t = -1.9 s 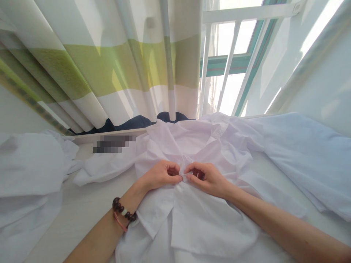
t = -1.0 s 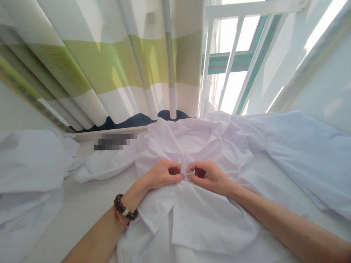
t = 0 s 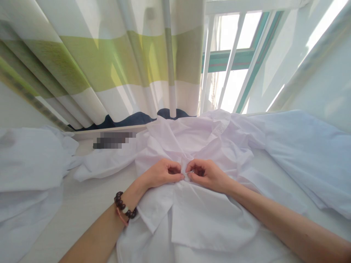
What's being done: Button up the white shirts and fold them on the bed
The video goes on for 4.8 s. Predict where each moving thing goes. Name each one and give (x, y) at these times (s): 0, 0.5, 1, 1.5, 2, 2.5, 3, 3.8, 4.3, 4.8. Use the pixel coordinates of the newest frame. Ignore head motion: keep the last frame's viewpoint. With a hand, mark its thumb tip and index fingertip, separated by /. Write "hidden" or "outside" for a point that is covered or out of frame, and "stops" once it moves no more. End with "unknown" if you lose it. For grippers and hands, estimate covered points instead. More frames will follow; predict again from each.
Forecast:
left hand: (183, 177)/(180, 181) (182, 176)/(177, 176) (182, 175)/(173, 175) (182, 175)/(177, 174) (182, 175)/(177, 176) (182, 175)/(177, 175) (183, 177)/(180, 176) (184, 177)/(183, 175) (184, 178)/(185, 176) (184, 175)/(182, 176)

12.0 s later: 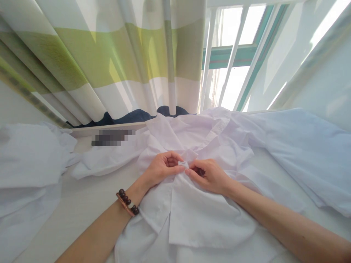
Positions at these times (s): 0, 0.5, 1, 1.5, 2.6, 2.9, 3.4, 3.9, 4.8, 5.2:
right hand: (187, 171)/(194, 178) (189, 171)/(196, 177) (188, 170)/(196, 177) (188, 172)/(195, 177) (190, 172)/(194, 177) (192, 173)/(196, 178) (189, 172)/(197, 177) (189, 168)/(198, 176) (191, 165)/(193, 172) (191, 167)/(194, 174)

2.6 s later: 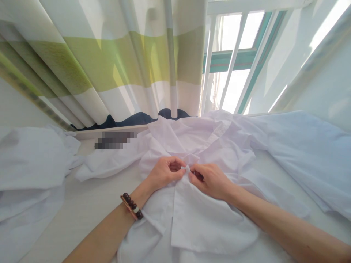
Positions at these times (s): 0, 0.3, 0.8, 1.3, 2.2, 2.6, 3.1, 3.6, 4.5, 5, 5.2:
left hand: (187, 174)/(185, 169) (187, 174)/(186, 169) (189, 175)/(184, 170) (187, 171)/(186, 169) (185, 167)/(188, 165) (187, 169)/(188, 167) stops
right hand: (191, 175)/(196, 179) (194, 176)/(198, 181) (191, 175)/(199, 180) (191, 171)/(200, 178) (193, 168)/(195, 175) (193, 169)/(196, 176) (192, 169)/(195, 176) stops

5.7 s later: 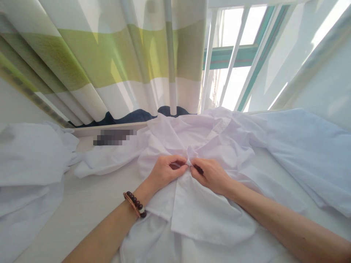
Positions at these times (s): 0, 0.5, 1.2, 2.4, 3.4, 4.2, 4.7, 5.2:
white button-up shirt: (189, 178) (188, 178) (188, 180) (188, 179) (201, 179) (202, 170) stops
left hand: (187, 167)/(188, 165) (187, 168)/(188, 166) (187, 170)/(188, 171) (180, 160)/(179, 162) (185, 157)/(169, 168) (197, 152)/(187, 142) (193, 149)/(183, 143) (199, 168)/(192, 155)
right hand: (192, 168)/(197, 174) (191, 170)/(198, 175) (194, 172)/(198, 179) (192, 177)/(201, 180) (208, 161)/(217, 168) (214, 159)/(210, 152) (208, 149)/(211, 157) (204, 156)/(208, 160)

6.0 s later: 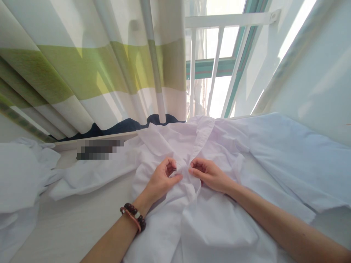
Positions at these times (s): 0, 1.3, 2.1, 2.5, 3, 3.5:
left hand: (185, 176)/(174, 170) (185, 170)/(183, 169) (186, 173)/(182, 169) (185, 172)/(182, 170) (185, 175)/(186, 172) (183, 176)/(187, 174)
right hand: (188, 169)/(191, 173) (190, 171)/(185, 172) (187, 174)/(190, 174) (187, 174)/(196, 181) (188, 177)/(195, 183) (188, 177)/(194, 184)

